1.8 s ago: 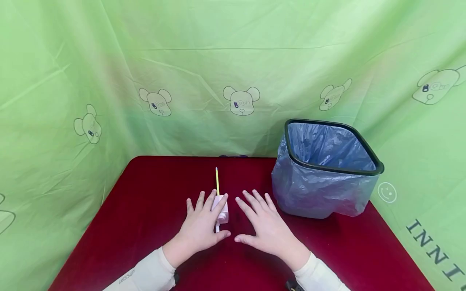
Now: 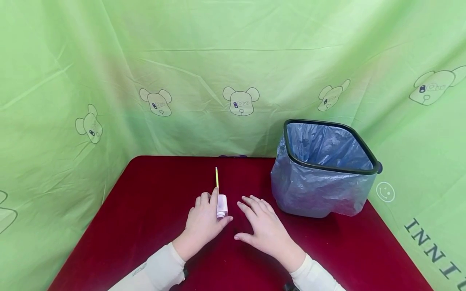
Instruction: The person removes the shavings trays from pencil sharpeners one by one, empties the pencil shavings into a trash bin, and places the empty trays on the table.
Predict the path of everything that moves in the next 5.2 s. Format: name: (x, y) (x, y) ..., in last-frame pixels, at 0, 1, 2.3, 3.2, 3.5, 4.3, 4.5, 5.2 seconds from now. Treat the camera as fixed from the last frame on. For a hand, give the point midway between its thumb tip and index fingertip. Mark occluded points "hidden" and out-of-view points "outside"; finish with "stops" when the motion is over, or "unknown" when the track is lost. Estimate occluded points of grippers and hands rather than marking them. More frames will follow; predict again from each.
left hand: (228, 205) (226, 211) (226, 211) (222, 212) (222, 211) (223, 212) (223, 213) (224, 219)

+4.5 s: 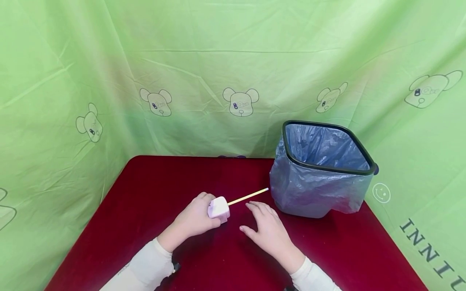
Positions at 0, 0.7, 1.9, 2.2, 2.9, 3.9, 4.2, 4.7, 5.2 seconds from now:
white and lilac pencil sharpener with yellow pencil: (219, 209) (221, 215) (224, 220) (225, 219) stops
left hand: (222, 213) (223, 218) (228, 223) (229, 222) (230, 224) stops
right hand: (248, 218) (244, 223) (237, 224) (237, 225) (238, 227) stops

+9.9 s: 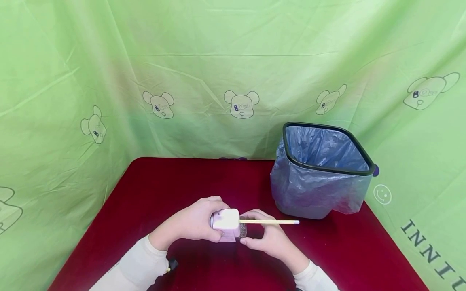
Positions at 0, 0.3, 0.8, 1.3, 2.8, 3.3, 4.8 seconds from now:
white and lilac pencil sharpener with yellow pencil: (226, 223) (226, 223) (225, 223) (224, 221) (221, 219) hidden (216, 211)

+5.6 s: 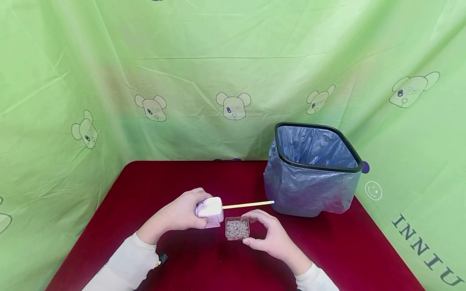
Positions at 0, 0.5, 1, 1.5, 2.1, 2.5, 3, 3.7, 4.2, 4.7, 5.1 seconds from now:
white and lilac pencil sharpener with yellow pencil: (210, 211) (211, 212) (210, 213) (211, 214) (212, 216) (212, 217) (213, 218) (213, 220) stops
left hand: (214, 215) (214, 216) (215, 217) (215, 218) (216, 220) (216, 220) (217, 222) (217, 224) stops

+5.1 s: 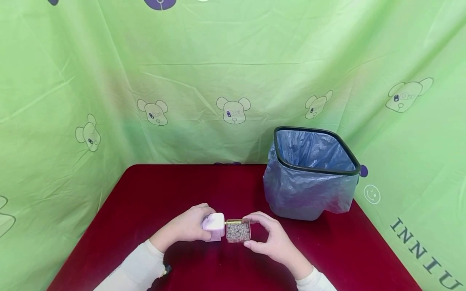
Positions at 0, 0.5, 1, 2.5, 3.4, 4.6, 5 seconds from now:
clear shavings tray: (238, 231) (238, 231) (238, 231) (239, 232) (239, 232) (245, 225) (247, 222)
right hand: (249, 233) (249, 233) (249, 234) (249, 234) (249, 234) (256, 228) (258, 225)

